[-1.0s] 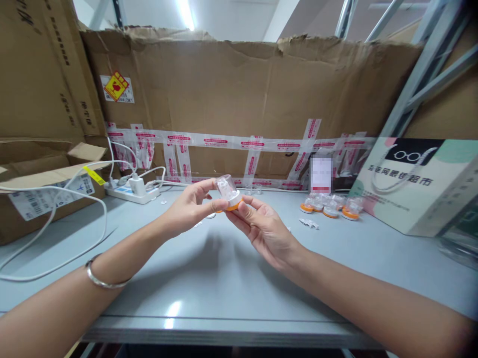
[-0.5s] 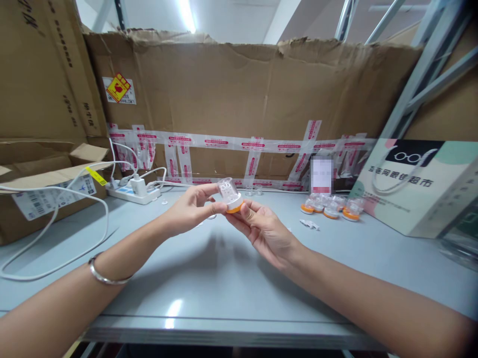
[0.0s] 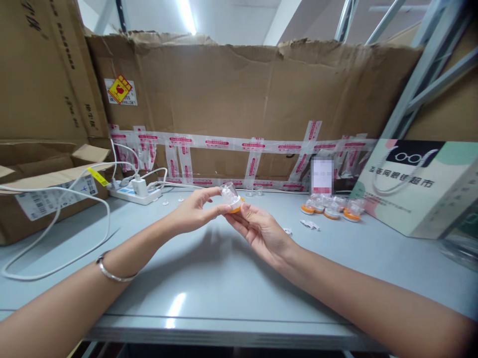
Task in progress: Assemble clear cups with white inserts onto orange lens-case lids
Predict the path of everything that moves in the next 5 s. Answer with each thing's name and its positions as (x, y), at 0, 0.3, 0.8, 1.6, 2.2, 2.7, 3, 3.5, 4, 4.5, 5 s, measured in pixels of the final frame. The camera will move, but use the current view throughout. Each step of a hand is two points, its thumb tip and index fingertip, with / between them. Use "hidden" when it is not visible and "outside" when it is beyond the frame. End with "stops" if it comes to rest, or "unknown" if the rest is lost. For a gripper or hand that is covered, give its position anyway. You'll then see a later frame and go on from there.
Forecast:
clear plastic cup: (229, 195) (230, 196) (232, 197) (230, 200) (231, 200) (228, 202) (225, 199) (217, 189) (214, 196) (228, 234) (228, 234)
orange lid with white liner: (235, 207) (234, 208) (233, 204) (231, 212) (232, 213) (232, 214) (230, 213) (229, 214) (243, 204) (243, 201) (238, 202)
white lens basket insert: (231, 198) (231, 199) (233, 199) (231, 203) (232, 203) (229, 204) (227, 201) (219, 193) hidden hidden hidden
left hand: (231, 207)/(239, 197) (232, 207)/(238, 201) (234, 211)/(233, 200) (229, 197)/(234, 189) (231, 204)/(238, 186) (235, 202)/(232, 195) (234, 200)/(225, 195) (225, 189)/(220, 183) (225, 201)/(222, 196) (223, 223)/(224, 218) (216, 209)/(218, 207)
right hand: (239, 203)/(233, 202) (238, 208)/(230, 203) (239, 202)/(231, 199) (238, 204)/(230, 201) (238, 204)/(232, 201) (236, 206)/(238, 208) (234, 207)/(235, 206) (234, 210)/(232, 208) (246, 202)/(249, 199) (245, 200)/(245, 196) (241, 202)/(238, 196)

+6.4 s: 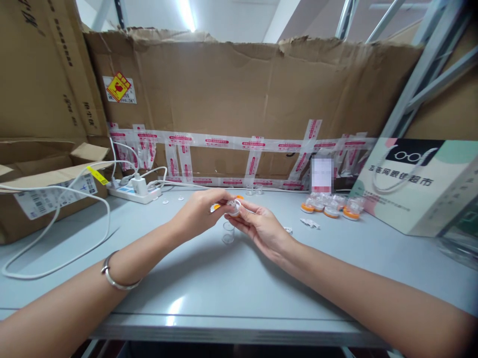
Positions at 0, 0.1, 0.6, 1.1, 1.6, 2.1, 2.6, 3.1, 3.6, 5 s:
clear plastic cup: (228, 233) (228, 233) (230, 230) (223, 182) (224, 189) (229, 195) (227, 198) (226, 200) (229, 203) (229, 197)
orange lid with white liner: (234, 209) (234, 207) (248, 196) (244, 195) (239, 196) (244, 201) (243, 199) (236, 207) (232, 213) (229, 211)
white lens basket insert: (232, 205) (233, 204) (248, 187) (241, 186) (234, 191) (235, 197) (232, 198) (230, 202) (230, 206) (229, 200)
left hand: (232, 207)/(236, 206) (233, 205)/(238, 198) (234, 238)/(236, 225) (228, 188)/(224, 174) (232, 198)/(228, 181) (234, 204)/(235, 186) (235, 207)/(234, 192) (231, 205)/(234, 195) (225, 204)/(241, 192) (231, 207)/(239, 187)
right hand: (235, 205)/(230, 199) (236, 203)/(231, 198) (254, 192)/(252, 192) (252, 189)/(248, 186) (245, 194)/(242, 189) (244, 197)/(240, 189) (242, 200)/(237, 189) (240, 199)/(232, 198) (236, 203)/(230, 206) (236, 204)/(226, 205)

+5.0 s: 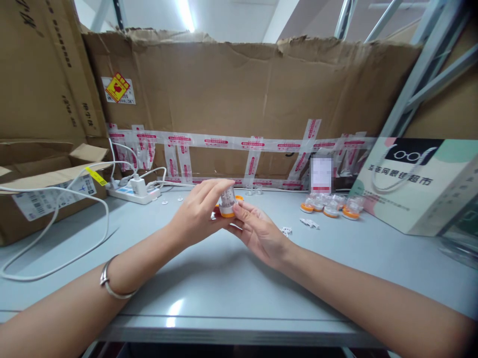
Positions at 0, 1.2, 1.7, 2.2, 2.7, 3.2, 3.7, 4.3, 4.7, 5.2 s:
clear plastic cup: (227, 198) (237, 200) (234, 198) (230, 203) (229, 196) (228, 191) (232, 201) (229, 206) (229, 208) (234, 204)
orange lid with white liner: (228, 212) (237, 212) (234, 209) (228, 215) (229, 206) (235, 202) (238, 203) (236, 209) (234, 211) (235, 214)
white lens basket insert: (227, 201) (237, 202) (234, 200) (230, 205) (229, 199) (231, 194) (234, 202) (231, 206) (231, 209) (234, 206)
left hand: (230, 207)/(237, 187) (240, 225)/(241, 184) (228, 198)/(236, 183) (232, 200)/(233, 193) (229, 199)/(229, 188) (229, 197)/(227, 182) (234, 209)/(239, 194) (238, 211)/(225, 209) (237, 207)/(220, 215) (232, 195)/(237, 194)
right hand: (234, 204)/(225, 205) (234, 208)/(231, 204) (233, 210)/(229, 197) (229, 214)/(236, 198) (232, 208)/(235, 196) (241, 199)/(239, 196) (244, 197)/(242, 198) (242, 202)/(241, 203) (240, 205)/(239, 206) (240, 207)/(233, 205)

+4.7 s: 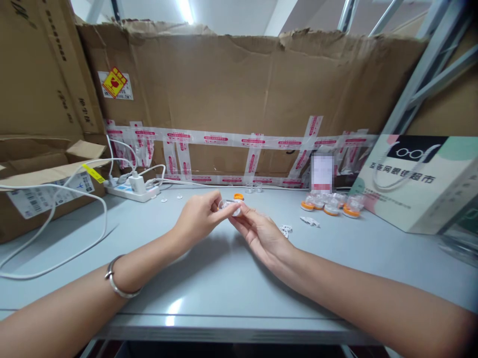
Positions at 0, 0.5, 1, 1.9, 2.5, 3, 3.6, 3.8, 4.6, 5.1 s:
clear plastic cup: (229, 206) (234, 203) (232, 199) (229, 189) (252, 193) hidden hidden hidden hidden hidden
orange lid with white liner: (235, 210) (237, 213) (234, 213) (235, 201) (258, 203) (292, 205) (313, 207) (309, 203) stops
white lens basket insert: (231, 207) (234, 205) (232, 201) (229, 190) (252, 195) hidden hidden hidden hidden hidden
left hand: (237, 205)/(220, 214) (232, 193)/(238, 192) (228, 190)/(233, 192) (232, 203)/(231, 179) (238, 216)/(239, 184) (211, 188)/(213, 182) (165, 193)/(171, 194) (162, 197)/(168, 197) (237, 224)/(241, 222) (222, 201)/(222, 205)
right hand: (240, 204)/(239, 205) (241, 205)/(232, 203) (237, 205)/(228, 205) (240, 199)/(234, 201) (249, 194)/(248, 193) (288, 196)/(294, 187) (298, 196)/(304, 193) (294, 187)/(300, 183) (257, 198)/(253, 196) (254, 202)/(250, 202)

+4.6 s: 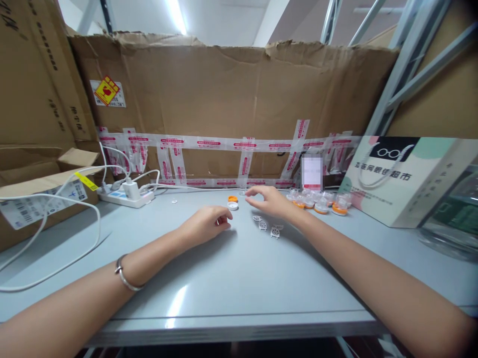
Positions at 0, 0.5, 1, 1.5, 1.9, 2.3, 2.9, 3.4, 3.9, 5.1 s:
orange lens-case lid: (212, 209) (212, 209) (215, 211) (230, 228) (231, 232) (230, 233) (230, 233) (229, 233) (224, 232) (225, 230)
left hand: (229, 225)/(233, 223) (214, 204)/(215, 207) (218, 212)/(214, 212) (230, 234)/(235, 219) (231, 235)/(235, 221) (160, 219)/(163, 219) (155, 226)/(154, 227) (154, 218)/(154, 225) (210, 217)/(212, 219) (222, 228)/(223, 231)
right hand: (248, 199)/(244, 198) (245, 204)/(241, 203) (244, 205)/(240, 205) (244, 205)/(240, 205) (240, 209)/(238, 210) (236, 235)/(232, 223) (234, 243)/(230, 231) (232, 242)/(229, 233) (224, 240)/(223, 232) (222, 238)/(224, 230)

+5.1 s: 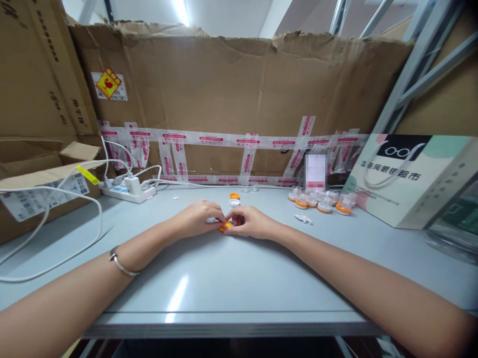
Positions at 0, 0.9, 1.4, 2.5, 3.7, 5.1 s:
small white plastic peg: hidden hidden hidden hidden (194, 217) (220, 221)
left hand: (224, 225)/(225, 228) (222, 221)/(228, 222) (222, 223)/(229, 224) (222, 223)/(231, 223) (188, 208)/(191, 212) (215, 222)/(217, 224)
right hand: (224, 235)/(225, 226) (229, 225)/(228, 213) (230, 223)/(229, 219) (229, 223)/(228, 222) (231, 225)/(228, 216) (228, 235)/(220, 222)

